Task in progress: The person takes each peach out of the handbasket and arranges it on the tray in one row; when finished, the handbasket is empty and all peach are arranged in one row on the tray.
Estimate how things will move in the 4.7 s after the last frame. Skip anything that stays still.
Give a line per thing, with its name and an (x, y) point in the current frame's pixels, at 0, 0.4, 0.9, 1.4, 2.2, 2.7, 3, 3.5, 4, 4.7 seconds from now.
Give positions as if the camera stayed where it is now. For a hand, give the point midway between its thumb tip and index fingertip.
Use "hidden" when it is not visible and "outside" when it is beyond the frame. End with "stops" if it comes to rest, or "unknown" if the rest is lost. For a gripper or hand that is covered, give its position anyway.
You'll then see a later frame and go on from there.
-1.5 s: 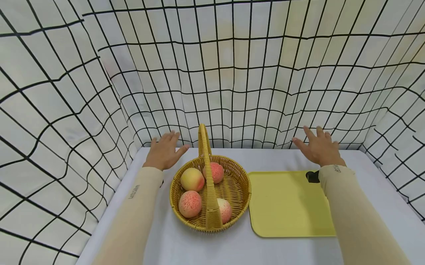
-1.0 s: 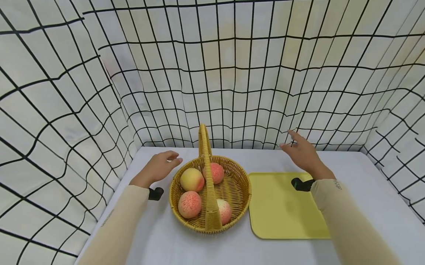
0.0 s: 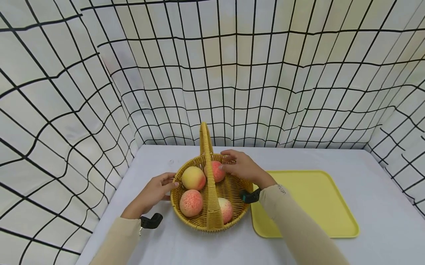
pink speckled peach: (214, 172) (214, 171) (214, 172) (214, 172) (215, 173) (218, 171) (223, 170) (233, 166) (244, 165) (259, 166)
right hand: (212, 159) (204, 168) (202, 172) (202, 172) (202, 172) (205, 170) (210, 167) (223, 164) (233, 161) (249, 163)

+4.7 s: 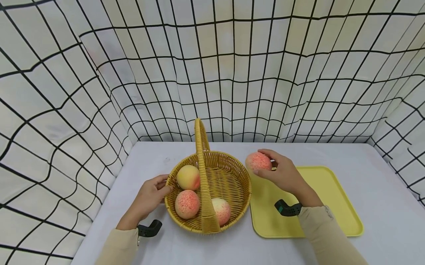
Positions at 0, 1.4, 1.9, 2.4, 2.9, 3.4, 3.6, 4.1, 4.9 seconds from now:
pink speckled peach: (258, 164) (260, 183) (260, 184) (260, 186) stops
right hand: (248, 161) (250, 179) (250, 180) (250, 182) stops

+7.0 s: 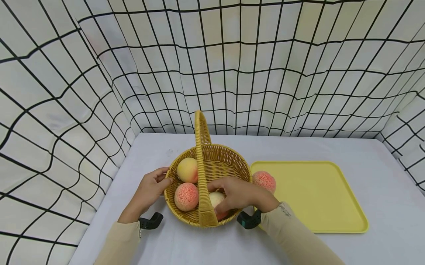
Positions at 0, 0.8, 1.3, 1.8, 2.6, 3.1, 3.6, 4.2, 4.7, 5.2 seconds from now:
cream and pink peach: (217, 205) (217, 204) (218, 199) (225, 191) (246, 181) (265, 176) (280, 173) (289, 173) (289, 177) (288, 179)
right hand: (202, 205) (202, 210) (203, 200) (210, 189) (233, 178) (252, 171) (267, 167) (279, 166) (278, 171) (277, 173)

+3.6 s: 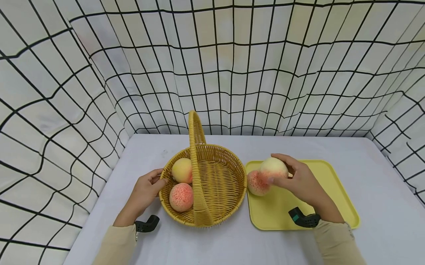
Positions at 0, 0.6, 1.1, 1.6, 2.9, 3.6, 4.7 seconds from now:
cream and pink peach: (274, 172) (283, 172) (282, 176) (282, 178) stops
right hand: (261, 166) (272, 165) (272, 170) (271, 171) stops

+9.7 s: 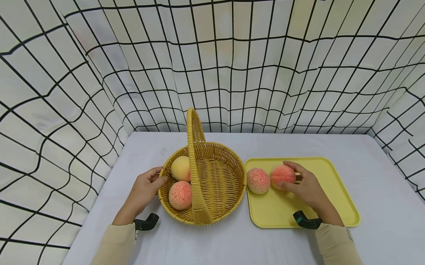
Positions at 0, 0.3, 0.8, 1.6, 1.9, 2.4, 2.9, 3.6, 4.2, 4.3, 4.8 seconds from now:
right hand: (272, 171) (272, 173) (273, 171) (272, 172) (273, 171) (275, 156) (213, 158) (178, 160) (172, 165) stops

